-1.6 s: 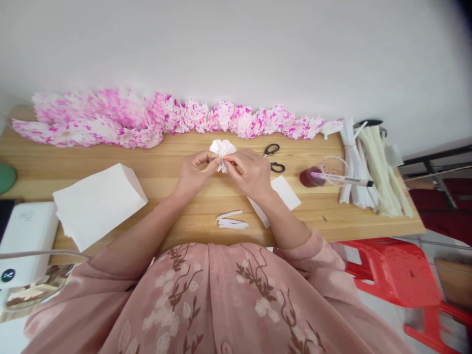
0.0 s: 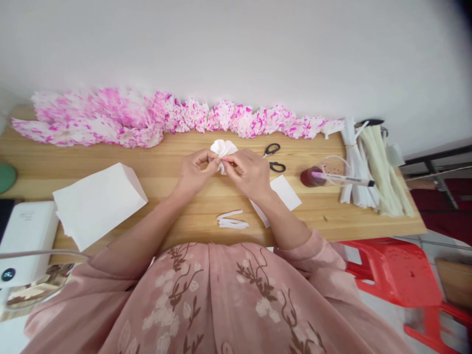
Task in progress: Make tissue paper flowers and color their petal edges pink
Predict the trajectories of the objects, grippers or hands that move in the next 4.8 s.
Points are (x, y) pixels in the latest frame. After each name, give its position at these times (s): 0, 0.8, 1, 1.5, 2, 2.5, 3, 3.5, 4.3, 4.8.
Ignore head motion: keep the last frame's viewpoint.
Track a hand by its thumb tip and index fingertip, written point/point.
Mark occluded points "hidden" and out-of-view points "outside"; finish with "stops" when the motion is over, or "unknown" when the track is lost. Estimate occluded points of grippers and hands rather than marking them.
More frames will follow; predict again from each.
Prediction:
left hand: (221, 160)/(218, 166) (220, 151)/(216, 160) (220, 155)/(215, 148) (218, 159)/(229, 164) (215, 156)/(223, 163) (210, 153)/(218, 157) (206, 151)/(211, 155) (216, 160)/(221, 163) (221, 155)/(220, 159) (226, 161)/(224, 164)
right hand: (225, 160)/(222, 164) (230, 154)/(228, 158) (231, 155)/(229, 158) (232, 155)/(229, 156) (230, 156)/(227, 158) (230, 153)/(228, 159) (229, 156)/(229, 160) (229, 157)/(229, 163) (229, 156)/(226, 159) (227, 159)/(224, 160)

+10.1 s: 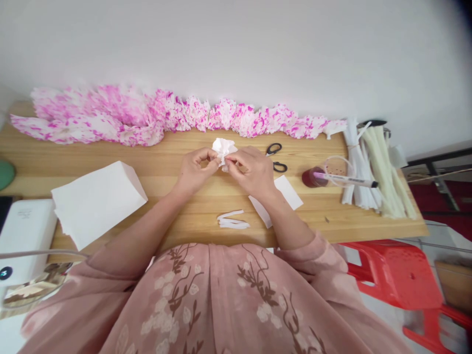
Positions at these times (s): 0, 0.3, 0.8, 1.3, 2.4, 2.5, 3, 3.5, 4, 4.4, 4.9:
left hand: (221, 160)/(217, 165) (221, 159)/(216, 163) (220, 158)/(215, 162) (220, 155)/(214, 160) (215, 146)/(211, 141) (211, 141)/(212, 146) (215, 152)/(216, 152) (214, 154)/(216, 153) (222, 159)/(221, 161) (217, 155)/(217, 161) (221, 161)/(222, 166)
right hand: (231, 159)/(226, 164) (231, 158)/(227, 163) (231, 156)/(229, 160) (232, 156)/(230, 160) (235, 149)/(231, 153) (232, 153)/(227, 156) (237, 147)/(232, 152) (248, 138)/(243, 143) (227, 154)/(227, 153) (232, 147)/(234, 150) (236, 143)/(235, 150)

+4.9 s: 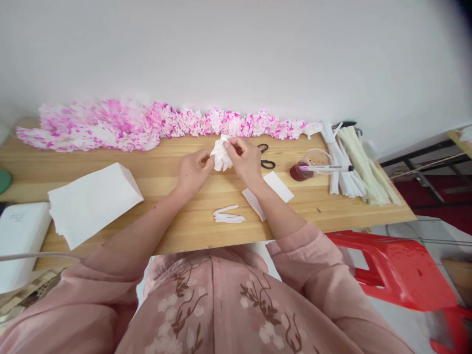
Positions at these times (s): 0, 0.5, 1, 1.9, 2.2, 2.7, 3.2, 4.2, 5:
white tissue paper flower: (222, 153) (209, 142) (203, 139) (215, 148) (211, 151) (206, 152) (210, 153) stops
left hand: (213, 157)/(215, 163) (204, 144)/(204, 152) (196, 135)/(195, 146) (212, 153)/(205, 152) (214, 161)/(211, 165) (210, 156)/(208, 166) (210, 160)/(209, 164) stops
right hand: (226, 141)/(226, 148) (217, 148)/(226, 157) (229, 144)/(229, 149) (222, 148)/(219, 139) (220, 150)/(217, 140) (214, 158)/(208, 156) (213, 159)/(208, 159) (214, 158)/(211, 161) (215, 156)/(216, 161)

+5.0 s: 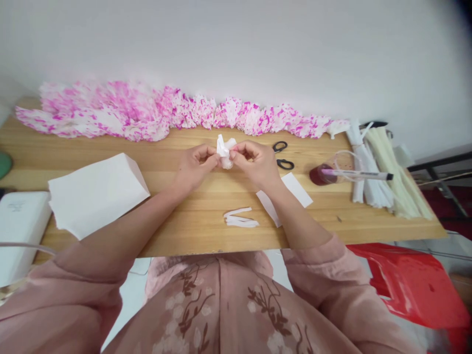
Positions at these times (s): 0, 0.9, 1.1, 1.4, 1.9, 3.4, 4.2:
left hand: (221, 157)/(219, 162) (213, 149)/(208, 143) (220, 156)/(217, 148) (217, 155)/(214, 144) (216, 145)/(212, 146) (218, 151)/(215, 159) (219, 156)/(218, 163)
right hand: (231, 153)/(231, 158) (233, 150)/(233, 153) (226, 155)/(227, 149) (233, 149)/(233, 153) (229, 153)/(228, 157) (226, 154)/(223, 158) (234, 144)/(232, 150)

